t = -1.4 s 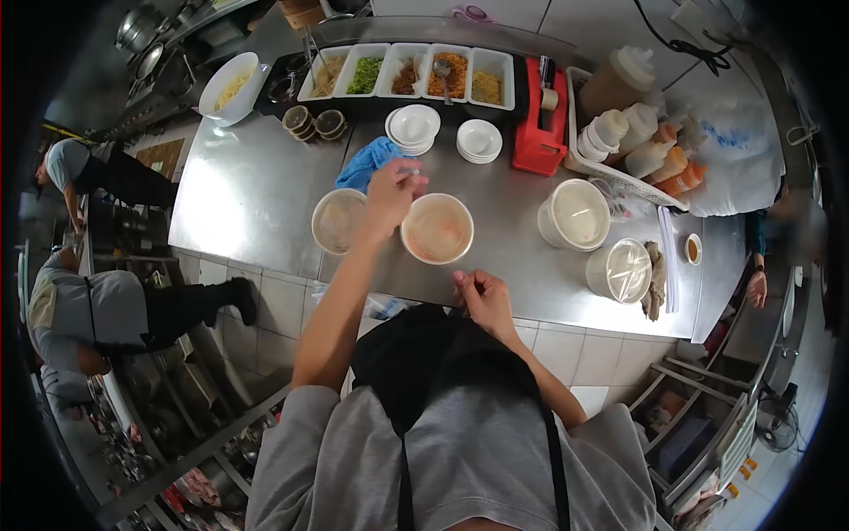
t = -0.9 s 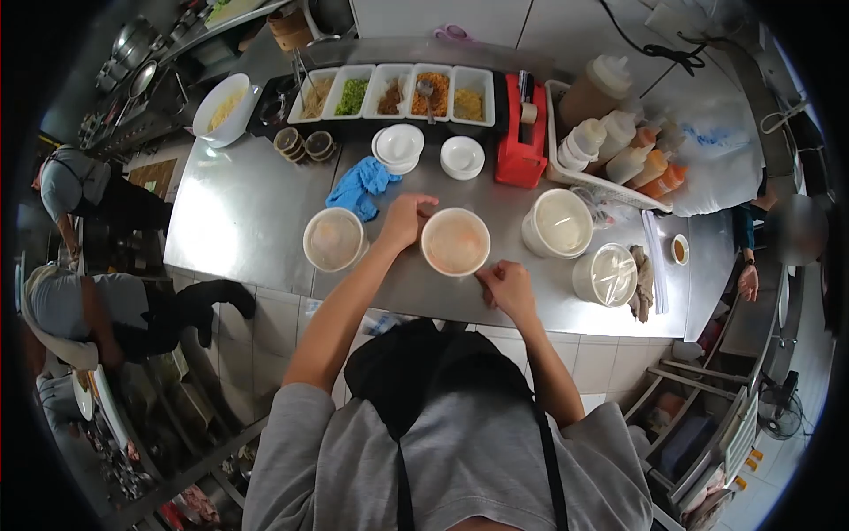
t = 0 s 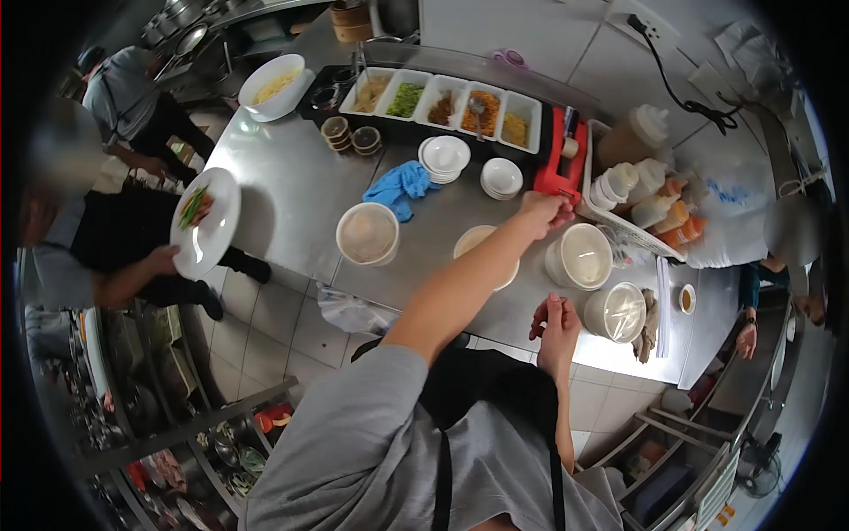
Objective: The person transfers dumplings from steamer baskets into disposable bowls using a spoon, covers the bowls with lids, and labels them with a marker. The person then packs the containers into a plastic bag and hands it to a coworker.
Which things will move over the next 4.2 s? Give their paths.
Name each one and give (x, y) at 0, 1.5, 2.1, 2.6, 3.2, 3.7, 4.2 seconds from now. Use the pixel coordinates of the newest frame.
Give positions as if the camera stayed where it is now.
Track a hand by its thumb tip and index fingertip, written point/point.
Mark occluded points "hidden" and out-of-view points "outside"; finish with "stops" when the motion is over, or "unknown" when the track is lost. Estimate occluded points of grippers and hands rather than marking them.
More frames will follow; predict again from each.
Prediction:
lidded paper bowl marked "Siomai": (367, 234) (383, 243) (413, 241) stops
marker pen: (570, 123) (569, 121) (507, 192) (433, 231) (432, 239) (439, 236) (448, 236)
black marker cap: hidden hidden (466, 223) (338, 236) (357, 228) stops
left hand: (563, 200)/(568, 204) (359, 219)/(366, 222) (429, 256)/(425, 227) (354, 239)/(357, 252) (372, 232)/(364, 229) stops
right hand: (556, 293)/(544, 309) (561, 114)/(575, 124) (527, 163)/(530, 159) (400, 218)/(410, 225) (389, 230)/(404, 239) (400, 228)/(414, 239) (412, 227)/(425, 239)

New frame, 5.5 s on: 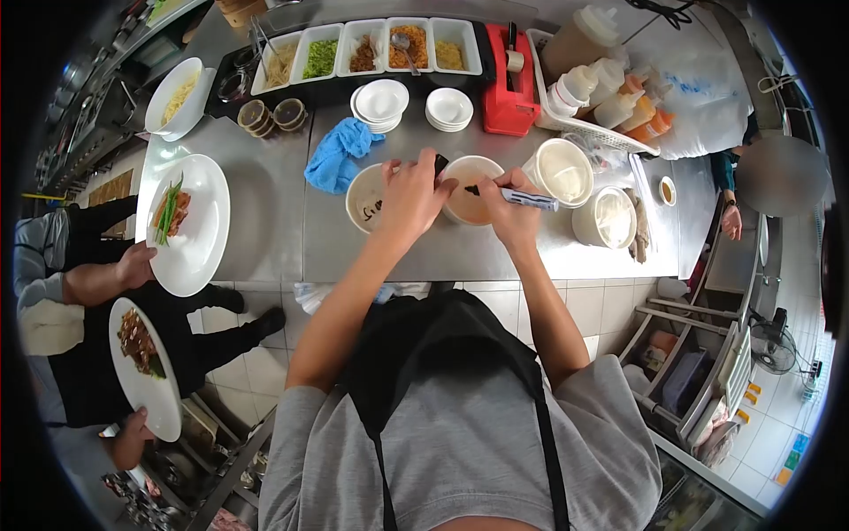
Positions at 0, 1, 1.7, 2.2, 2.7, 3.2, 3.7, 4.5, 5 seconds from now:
marker pen: (520, 196) (534, 195) (543, 201) (605, 180) (593, 166) (589, 169) (597, 174) (608, 184) (652, 234)
black marker cap: (439, 163) (441, 163) (440, 163) (526, 147) (523, 133) (521, 134) (518, 133) (518, 134) (613, 224)
left hand: (455, 183)/(432, 171) (458, 183)/(434, 168) (455, 183)/(432, 169) (521, 162)/(513, 143) (536, 160)/(518, 138) (537, 159)/(516, 141) (535, 157)/(515, 140) (535, 158)/(514, 141) (604, 229)/(613, 213)
right hand: (483, 179)/(493, 192) (499, 181)/(508, 194) (515, 182)/(525, 199) (588, 158)/(593, 158) (566, 150)/(572, 166) (561, 155)/(569, 169) (573, 160)/(579, 171) (589, 169)/(592, 179) (644, 205)/(635, 221)

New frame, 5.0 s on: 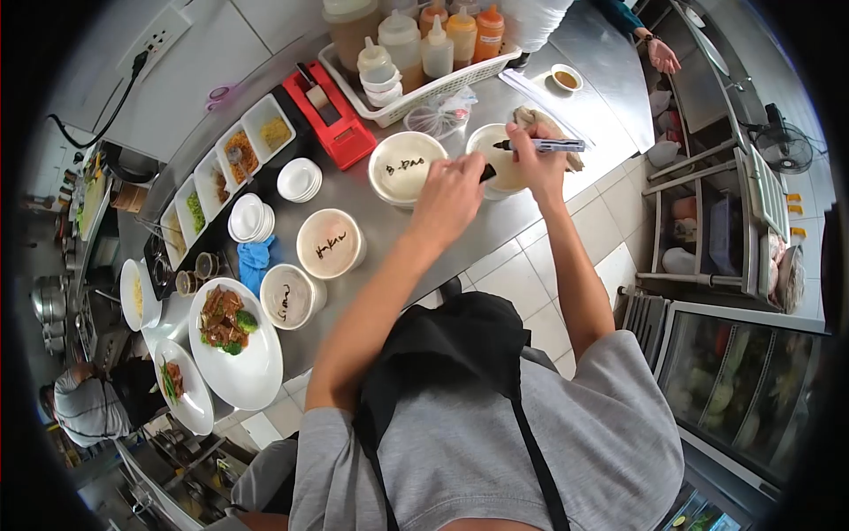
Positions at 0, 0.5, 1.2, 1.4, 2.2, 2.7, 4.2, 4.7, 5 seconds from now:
marker pen: (545, 145) (549, 150) (533, 146) (540, 145) (557, 148) (540, 150) (302, 76) stops
black marker cap: (487, 173) (489, 190) (482, 200) (482, 200) (482, 200) (482, 199) hidden hidden hidden
clear plastic storage bin: hidden hidden hidden hidden hidden hidden hidden (424, 267) (410, 289)
left hand: (480, 185)/(477, 163) (482, 196)/(482, 166) (475, 210)/(476, 176) (475, 210)/(476, 176) (476, 210)/(475, 171) (479, 208)/(475, 173) (409, 262)/(409, 257) (413, 274)/(409, 267) (428, 303)/(425, 298)
right hand: (512, 125)/(518, 145) (510, 135)/(520, 156) (500, 143)/(513, 157) (506, 143)/(518, 154) (530, 141)/(537, 153) (503, 145)/(514, 158) (460, 332)/(468, 327) (438, 319)/(429, 312) (410, 291)/(406, 281)

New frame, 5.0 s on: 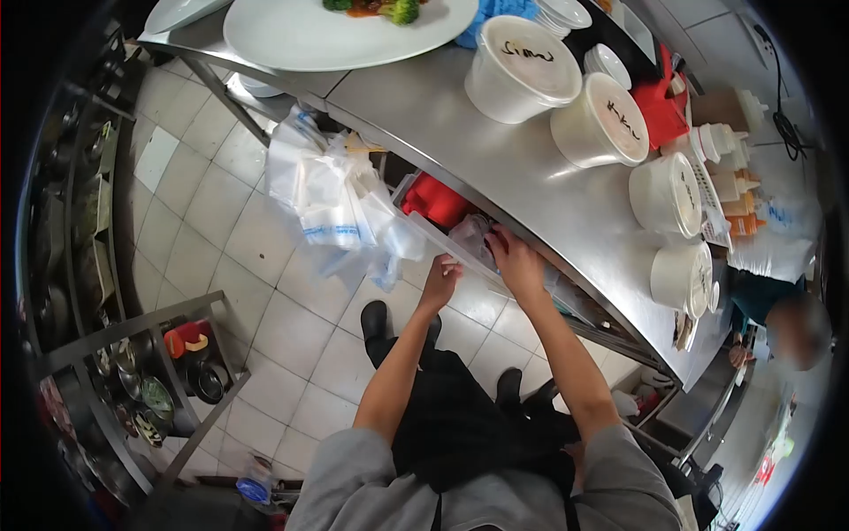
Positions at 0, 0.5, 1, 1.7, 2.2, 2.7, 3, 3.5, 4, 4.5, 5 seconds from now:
red carrier bag: (435, 200) (435, 200) (431, 200) (369, 260) (283, 425) outside outside (286, 471) (424, 401) (643, 411) (638, 415)
clear plastic storage bin: (467, 239) (471, 238) (471, 238) (471, 238) (471, 238) (471, 238) (471, 238) (471, 238) (471, 238) (491, 250) hidden
left hand: (454, 269)/(453, 261) (430, 248)/(434, 237) (451, 218)/(446, 206) (261, 321)/(272, 303) (185, 463)/(178, 416) outside/(234, 510) unknown
right hand: (491, 242)/(498, 231) (428, 208)/(448, 192) (468, 205)/(471, 203) (477, 252)/(478, 248) (667, 50)/(659, 45) outside (567, 85)/(551, 136) (450, 369)/(393, 371) (506, 457)/(492, 436) (640, 440)/(638, 429) (625, 416)/(622, 413)

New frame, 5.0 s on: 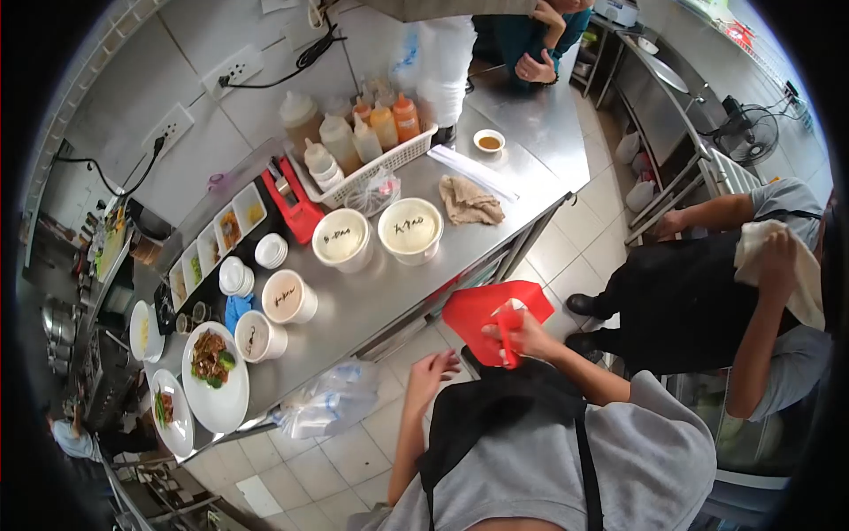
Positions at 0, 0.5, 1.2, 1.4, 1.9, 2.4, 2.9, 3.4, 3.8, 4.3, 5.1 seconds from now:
lidded paper bowl marked "A-Pao": (410, 230) (410, 230) (410, 230) (410, 230) (441, 230) (458, 340) hidden hidden hidden hidden (438, 237)
lidded paper bowl marked "B-Pao": (342, 240) (342, 240) (342, 240) (342, 240) (342, 240) (342, 240) (342, 240) (342, 240) (342, 240) (343, 239) (301, 208)
red carrier bag: (494, 319) (452, 347) (428, 386) (435, 362) (452, 334) (430, 360) (476, 325) (475, 295) (445, 245) (457, 246) (457, 246)
left hand: (444, 354)/(452, 356) (423, 368)/(432, 367) (420, 396)/(419, 394) (402, 388)/(394, 376) (420, 297)/(405, 259) (407, 332)/(409, 327) (443, 318)/(425, 264) (417, 287)/(433, 271) (413, 278)/(429, 264) (314, 245)/(309, 246) (274, 222)/(288, 216)
right hand: (489, 330)/(490, 328) (451, 358)/(450, 353) (451, 358)/(448, 350) (465, 306)/(466, 300) (460, 217)/(449, 210) (463, 323)/(457, 310) (476, 317)/(464, 307) (458, 300)/(447, 284) (422, 244)/(413, 236) (355, 160)/(352, 174) (350, 159)/(359, 160)

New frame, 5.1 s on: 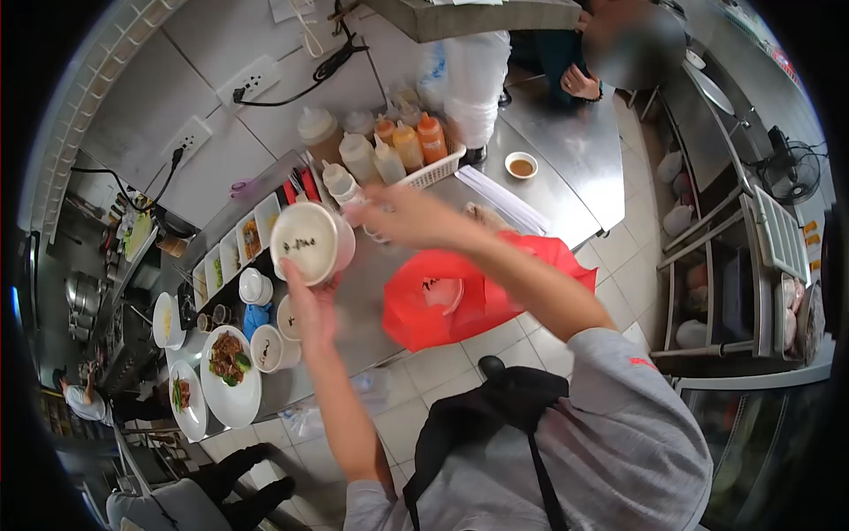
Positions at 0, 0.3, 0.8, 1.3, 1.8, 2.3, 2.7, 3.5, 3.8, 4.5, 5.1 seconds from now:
lidded paper bowl marked "B-Pao": (312, 244) (367, 262) (514, 258) (455, 239) (444, 237) (430, 236) hidden hidden hidden hidden hidden
lidded paper bowl marked "Hakaw": (289, 317) (289, 317) (289, 317) (289, 317) (289, 317) (289, 317) (289, 317) (289, 317) (289, 317) (304, 315) (271, 282)
red carrier bag: (471, 292) (471, 292) (443, 293) (456, 262) (432, 249) (412, 259) (423, 259) (410, 265) (406, 271) (389, 312) (402, 308)
left hand: (282, 261)/(301, 247) (303, 269)/(339, 244) (483, 251)/(487, 239) (448, 234)/(434, 233) (442, 254)/(424, 257) (434, 245)/(417, 228) (440, 246)/(430, 232) (416, 296)/(396, 269) (383, 303)/(370, 286) (375, 383)/(356, 377) (334, 368)/(329, 356)
right hand: (352, 214)/(367, 204) (556, 279)/(575, 252) (565, 253)/(564, 239) (542, 164)/(544, 160) (448, 142)/(446, 141) (445, 151)/(447, 125) (487, 230)/(463, 188) (409, 277)/(390, 260) (417, 278)/(387, 243) (304, 291)/(311, 284) (270, 236)/(280, 225)

